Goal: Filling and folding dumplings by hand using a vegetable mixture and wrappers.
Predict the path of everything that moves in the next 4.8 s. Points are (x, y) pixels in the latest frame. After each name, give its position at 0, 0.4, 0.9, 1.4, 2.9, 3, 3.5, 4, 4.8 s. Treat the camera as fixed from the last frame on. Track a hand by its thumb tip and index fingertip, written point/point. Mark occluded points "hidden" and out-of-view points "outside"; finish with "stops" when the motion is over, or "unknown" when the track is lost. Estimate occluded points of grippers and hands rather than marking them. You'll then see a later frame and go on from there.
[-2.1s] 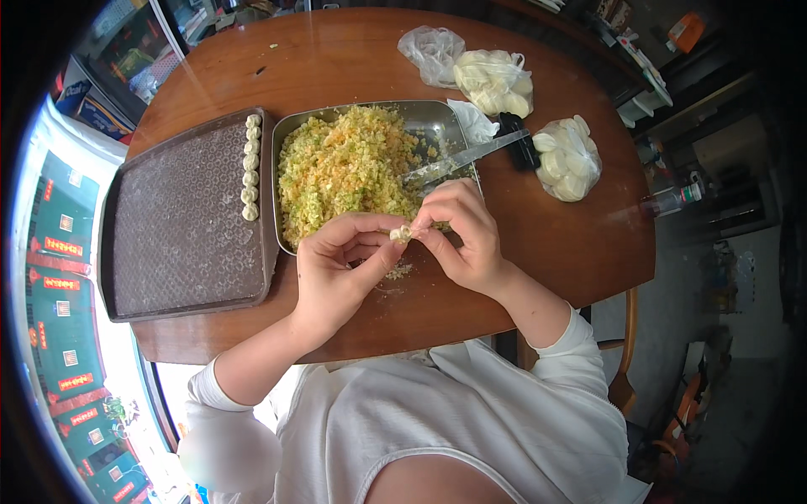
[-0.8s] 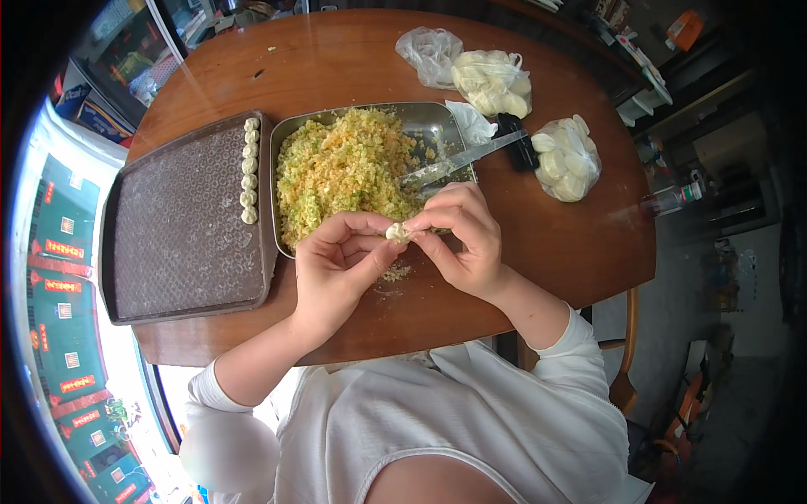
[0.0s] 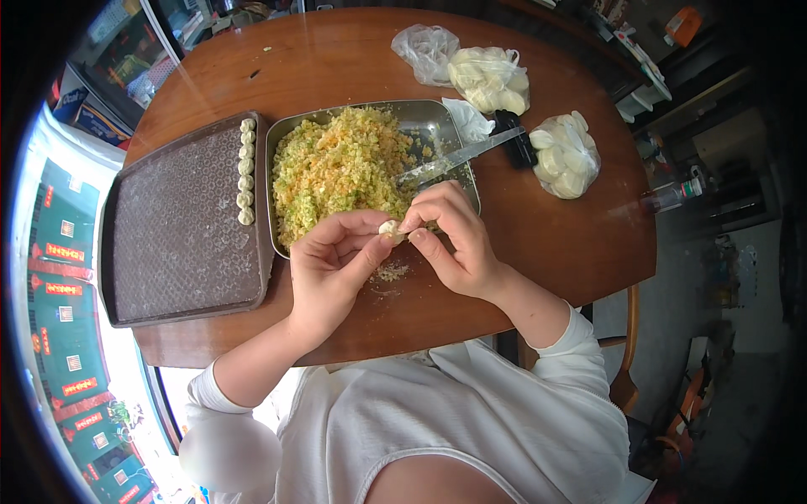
small pleated dumpling: (391, 231) (393, 233) (393, 239) (391, 239) (410, 258) (411, 259) (407, 261) (405, 254) (410, 253)
left hand: (384, 239)/(382, 217) (383, 240)/(382, 220) (392, 251)/(388, 227) (393, 248)/(379, 210) (410, 267)/(399, 220) (411, 267)/(400, 222) (411, 268)/(398, 221) (407, 264)/(393, 216) (410, 268)/(398, 220)
right hand: (413, 232)/(414, 225) (412, 230)/(414, 221) (411, 234)/(414, 227) (401, 259)/(393, 225) (397, 265)/(405, 245) (396, 266)/(403, 247) (404, 272)/(397, 254) (399, 269)/(400, 245) (400, 264)/(399, 241)

